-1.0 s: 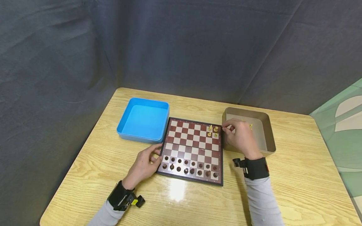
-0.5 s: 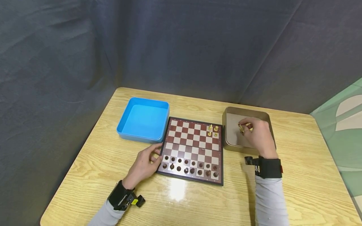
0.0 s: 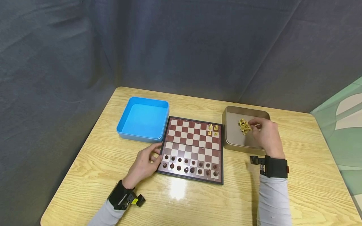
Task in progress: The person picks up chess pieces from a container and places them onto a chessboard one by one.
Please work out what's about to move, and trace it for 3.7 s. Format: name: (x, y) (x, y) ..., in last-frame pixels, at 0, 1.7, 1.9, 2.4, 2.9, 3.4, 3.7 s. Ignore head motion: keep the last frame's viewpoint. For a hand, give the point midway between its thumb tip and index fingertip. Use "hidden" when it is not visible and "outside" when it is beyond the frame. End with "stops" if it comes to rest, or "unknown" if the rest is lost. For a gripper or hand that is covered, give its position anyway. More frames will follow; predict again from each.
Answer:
gold chess bishop: hidden hidden hidden hidden (251, 128) (249, 121) (233, 117)
right hand: (255, 125) (256, 126) (256, 126) (257, 127) (257, 127) (255, 119) (241, 115)

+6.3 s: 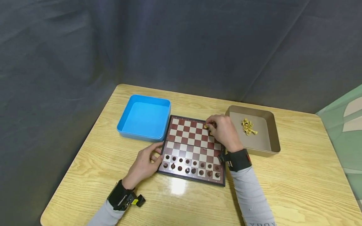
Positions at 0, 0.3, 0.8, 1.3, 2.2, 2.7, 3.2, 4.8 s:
gold chess pawn: hidden hidden hidden hidden hidden (248, 134) (248, 134) (232, 125)
right hand: (211, 124) (212, 124) (220, 120) (237, 119) (256, 130) (254, 134) (254, 134) (239, 124)

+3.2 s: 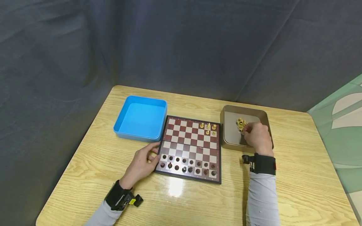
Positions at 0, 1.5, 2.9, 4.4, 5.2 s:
gold chess pawn: (243, 132) (227, 124) (205, 128) (202, 130) (202, 131)
right hand: (248, 133) (233, 122) (209, 128) stops

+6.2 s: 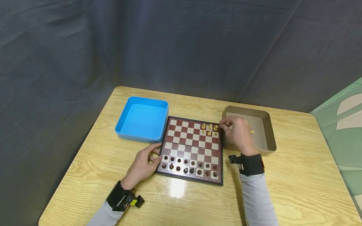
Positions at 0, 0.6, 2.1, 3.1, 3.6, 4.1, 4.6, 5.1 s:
right hand: (226, 124) (235, 123) (251, 126) (253, 126) (254, 127) (254, 130) (255, 128) (256, 126)

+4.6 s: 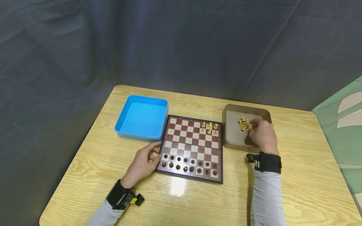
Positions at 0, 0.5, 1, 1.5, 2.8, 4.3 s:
tall gold chess piece: (251, 126) (252, 125) (248, 119) (241, 118) (200, 121) (198, 123)
right hand: (255, 127) (256, 125) (252, 120) (245, 117) (207, 118) (203, 121)

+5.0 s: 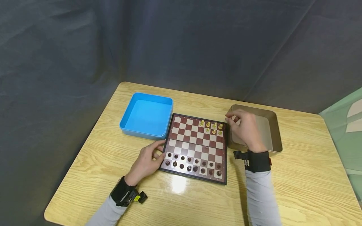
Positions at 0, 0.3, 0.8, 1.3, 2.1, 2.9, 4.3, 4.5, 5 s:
gold chess pawn: hidden hidden hidden (252, 132) (252, 132) (248, 126) (205, 127) (203, 128) (201, 129)
right hand: (231, 117) (244, 118) (256, 126) (258, 131) (258, 132) (252, 124) (210, 125) (208, 126) (206, 127)

